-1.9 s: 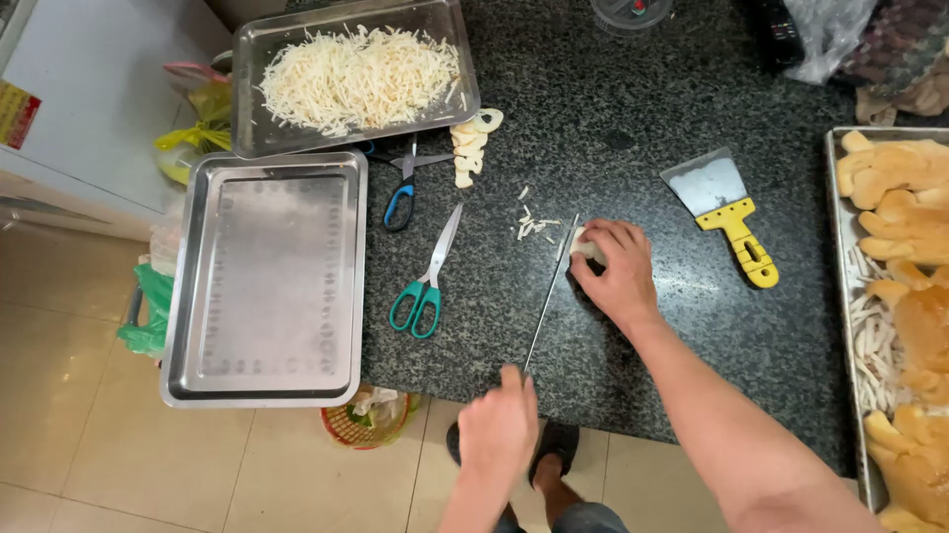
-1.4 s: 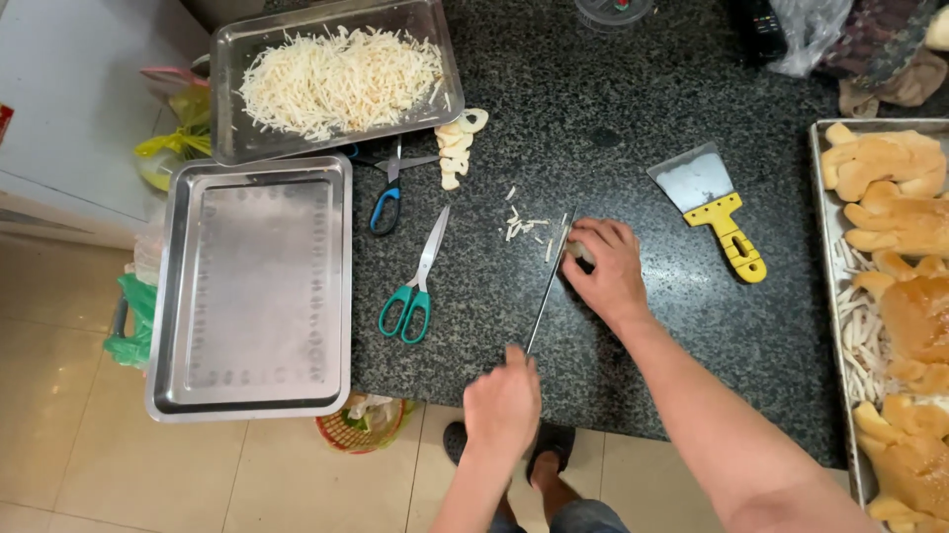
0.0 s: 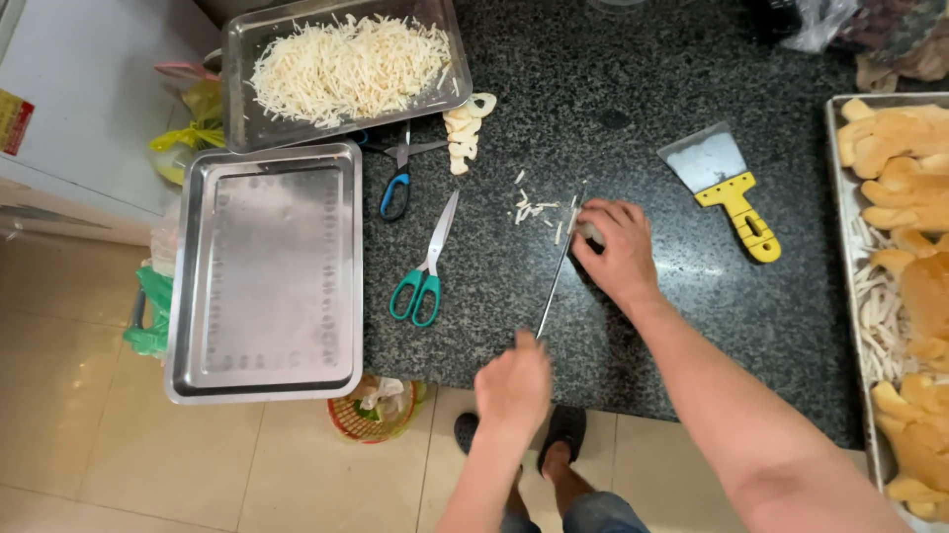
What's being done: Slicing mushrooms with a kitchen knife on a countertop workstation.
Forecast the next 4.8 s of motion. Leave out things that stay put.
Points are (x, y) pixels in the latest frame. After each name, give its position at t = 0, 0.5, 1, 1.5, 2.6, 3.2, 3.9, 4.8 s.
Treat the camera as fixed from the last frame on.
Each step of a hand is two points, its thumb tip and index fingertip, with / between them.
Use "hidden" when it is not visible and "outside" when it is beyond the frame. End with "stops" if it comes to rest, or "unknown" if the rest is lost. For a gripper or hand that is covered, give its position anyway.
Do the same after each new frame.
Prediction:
long kitchen knife: (552, 296) (542, 327) (546, 295) (564, 283) (549, 335) (560, 293) stops
left hand: (540, 354)/(523, 348) (527, 397)/(511, 392) (536, 355)/(518, 359) (551, 344)/(534, 349) (532, 406)/(513, 404) (548, 358)/(531, 359) (550, 353)/(530, 344) (549, 355)/(533, 357)
right hand: (574, 237)/(578, 221) (580, 233)/(582, 223) (587, 239)/(593, 219) stops

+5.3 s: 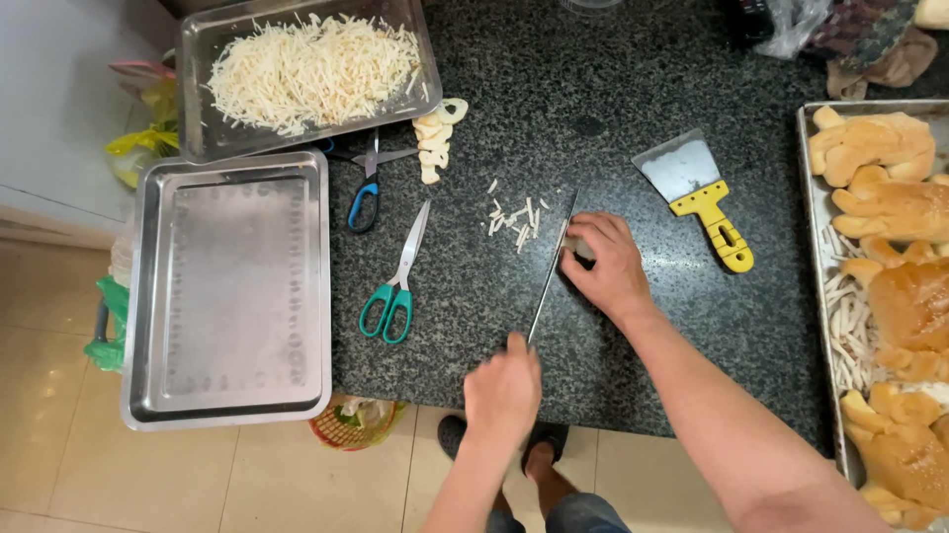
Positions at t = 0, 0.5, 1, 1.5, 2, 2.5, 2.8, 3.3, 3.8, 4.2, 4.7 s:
long kitchen knife: (544, 293) (531, 341) (535, 308) (544, 289) (533, 338) (536, 304) (540, 306) (541, 305) (515, 330) (543, 304) (547, 306)
left hand: (530, 355)/(515, 357) (518, 406)/(498, 393) (521, 370)/(504, 374) (528, 351)/(512, 355) (517, 400)/(499, 393) (519, 366)/(504, 370) (524, 370)/(507, 373) (527, 366)/(509, 361) (502, 395)/(485, 399) (530, 362)/(513, 363) (535, 370)/(514, 363)

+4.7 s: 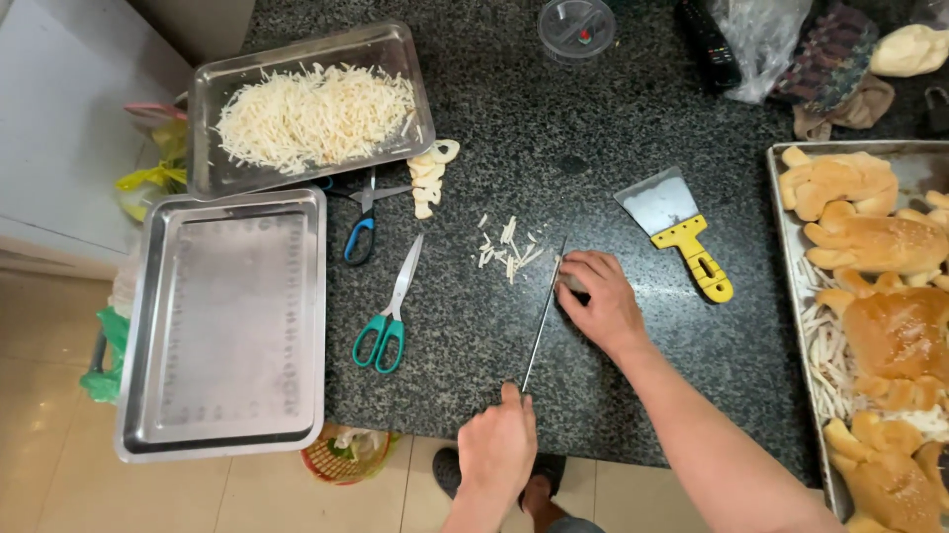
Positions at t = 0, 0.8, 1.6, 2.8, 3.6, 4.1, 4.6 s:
long kitchen knife: (537, 339) (525, 380) (525, 354) (534, 352) (537, 345) (525, 388) (537, 345)
left hand: (526, 404)/(505, 397) (511, 446)/(495, 450) (509, 417)/(493, 420) (521, 413)/(507, 417) (524, 405)/(508, 400) (511, 452)/(493, 452) (525, 408)/(508, 412)

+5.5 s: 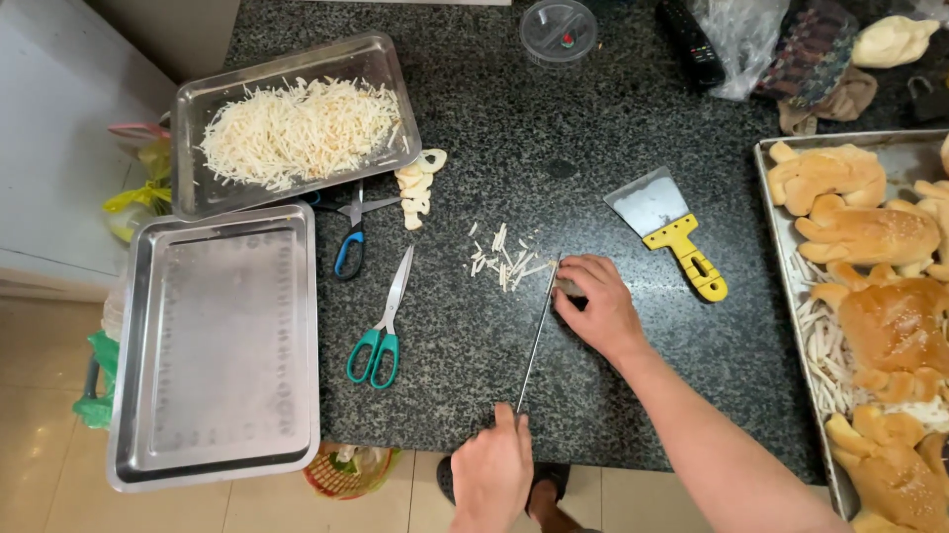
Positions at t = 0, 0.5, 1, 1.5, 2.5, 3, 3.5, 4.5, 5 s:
long kitchen knife: (531, 360) (536, 343) (524, 389) (529, 367) (522, 372) (528, 369) (513, 361) (529, 365) (517, 386)
left hand: (520, 424)/(503, 427) (524, 403)/(508, 405) (514, 455)/(494, 448) (515, 426)/(500, 430) (507, 434)/(493, 436) (516, 431)/(500, 431) (502, 419)/(487, 423) (516, 426)/(499, 426) (502, 449)/(482, 451)

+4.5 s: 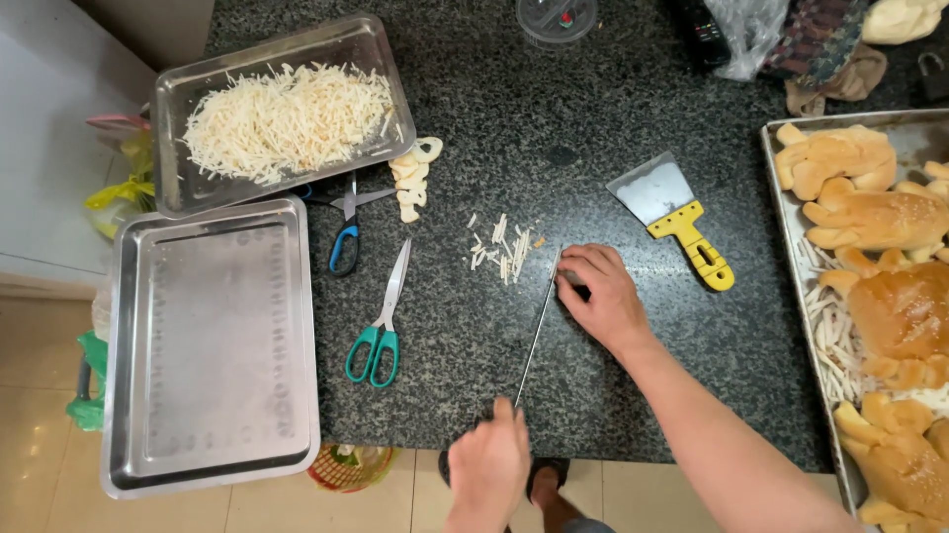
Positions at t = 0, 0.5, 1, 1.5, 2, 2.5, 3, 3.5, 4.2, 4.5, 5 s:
long kitchen knife: (529, 357) (518, 377) (533, 348) (544, 315) (532, 351) (521, 393) (534, 349) (534, 350) (519, 363) (538, 351) (537, 349)
left hand: (518, 419)/(501, 419) (504, 442)/(484, 444) (519, 413)/(504, 417) (529, 375)/(514, 381) (517, 412)/(497, 401) (506, 459)/(484, 453) (523, 410)/(505, 412) (521, 414)/(501, 397) (510, 423)/(493, 428) (526, 410)/(511, 411) (525, 409)/(508, 409)

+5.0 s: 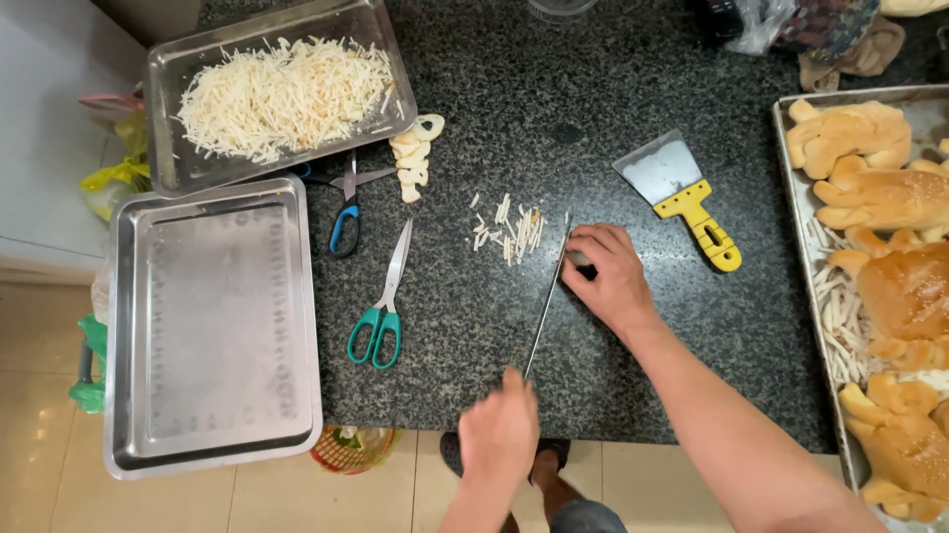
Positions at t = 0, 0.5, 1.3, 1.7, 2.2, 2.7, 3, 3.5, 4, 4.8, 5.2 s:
long kitchen knife: (538, 329) (525, 371) (538, 320) (532, 343) (511, 350) (524, 317) (497, 294) (494, 254) (497, 262) (517, 277) (531, 269)
white mushroom piece: (575, 256) (574, 255) (576, 253) (575, 253) (581, 246) (623, 264) (623, 253) (599, 225) (597, 217) (579, 220) (572, 223)
left hand: (526, 388)/(509, 388) (511, 435)/(495, 438) (523, 383)/(507, 389) (517, 408)/(497, 396) (495, 419)/(476, 425) (501, 368)/(488, 370) (491, 354)/(488, 346) (468, 300)/(461, 293) (480, 313)/(465, 307) (509, 324)/(489, 323) (518, 328)/(500, 327)
right hand: (568, 263)/(568, 250) (566, 260)/(569, 250) (570, 261)/(570, 246) (569, 259)/(569, 248) (577, 257)/(579, 244) (618, 273)/(621, 262) (624, 262)/(620, 245) (596, 240)/(592, 218) (597, 234)/(596, 221) (579, 236)/(579, 228) (571, 237)/(570, 229)

